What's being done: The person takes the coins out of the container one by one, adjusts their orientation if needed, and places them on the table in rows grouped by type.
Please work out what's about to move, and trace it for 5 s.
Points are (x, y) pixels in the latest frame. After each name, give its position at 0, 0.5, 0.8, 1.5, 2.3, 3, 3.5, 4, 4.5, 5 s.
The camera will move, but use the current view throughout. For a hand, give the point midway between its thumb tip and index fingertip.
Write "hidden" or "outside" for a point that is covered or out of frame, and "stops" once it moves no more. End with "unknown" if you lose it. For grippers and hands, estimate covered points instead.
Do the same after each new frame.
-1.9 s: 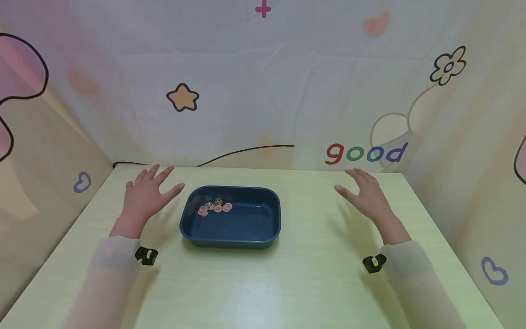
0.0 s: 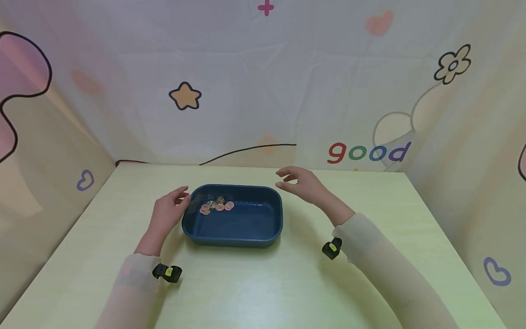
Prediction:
copper coin: (228, 206) (228, 206) (228, 206) (228, 206) (228, 206) (227, 211) (227, 217) stops
right hand: (279, 179) (263, 182) (254, 182) (235, 192) (236, 200) (234, 206) (231, 212) stops

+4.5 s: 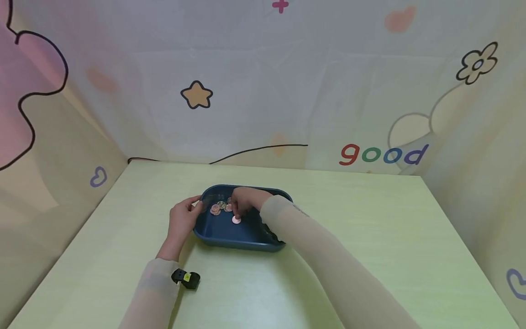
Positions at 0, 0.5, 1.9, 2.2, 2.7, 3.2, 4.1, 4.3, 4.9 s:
copper coin: (236, 219) (237, 217) (267, 195) (280, 197) (297, 202) (304, 209) (307, 217) stops
right hand: (242, 213) (242, 211) (270, 190) (284, 192) (299, 199) (305, 205) (309, 213) stops

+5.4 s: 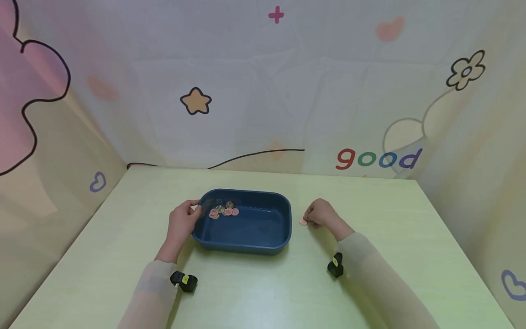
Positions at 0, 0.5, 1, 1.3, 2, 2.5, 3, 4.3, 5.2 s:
right hand: (304, 216) (303, 211) (293, 190) (278, 186) (246, 195) (237, 202) (235, 205) (232, 209) (237, 211)

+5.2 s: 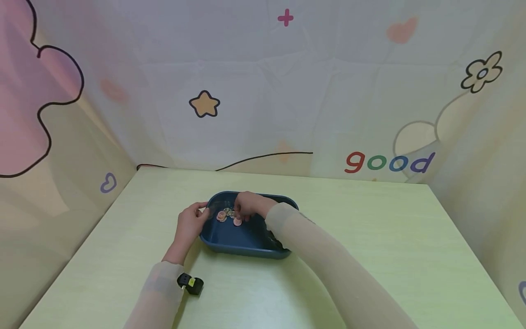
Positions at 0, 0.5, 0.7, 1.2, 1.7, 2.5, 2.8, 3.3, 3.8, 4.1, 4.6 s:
copper coin: (238, 221) (237, 218) (234, 216) (236, 205) (258, 200) (301, 208) (315, 214) (328, 223) (331, 226) stops
right hand: (244, 214) (243, 211) (241, 209) (243, 199) (263, 195) (302, 202) (315, 209) (328, 217) (332, 221) stops

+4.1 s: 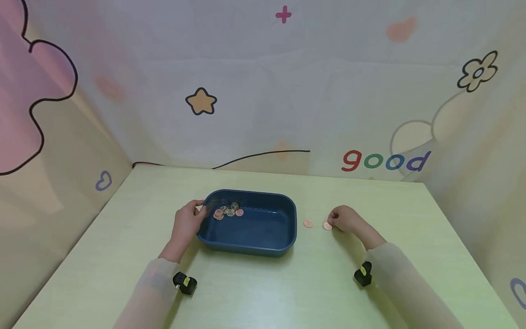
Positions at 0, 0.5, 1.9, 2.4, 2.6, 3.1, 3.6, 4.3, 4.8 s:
right hand: (329, 220) (327, 220) (319, 196) (297, 190) (284, 189) (255, 193) (237, 200) (233, 203) (231, 206)

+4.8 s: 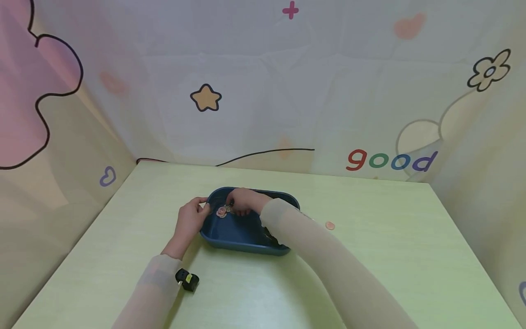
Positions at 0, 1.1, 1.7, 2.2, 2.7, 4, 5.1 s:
silver coin: (229, 209) (227, 216) (229, 216) (229, 204) (243, 195) (310, 233) (312, 242)
right hand: (234, 204) (233, 214) (234, 208) (235, 197) (248, 190) (310, 226) (315, 234)

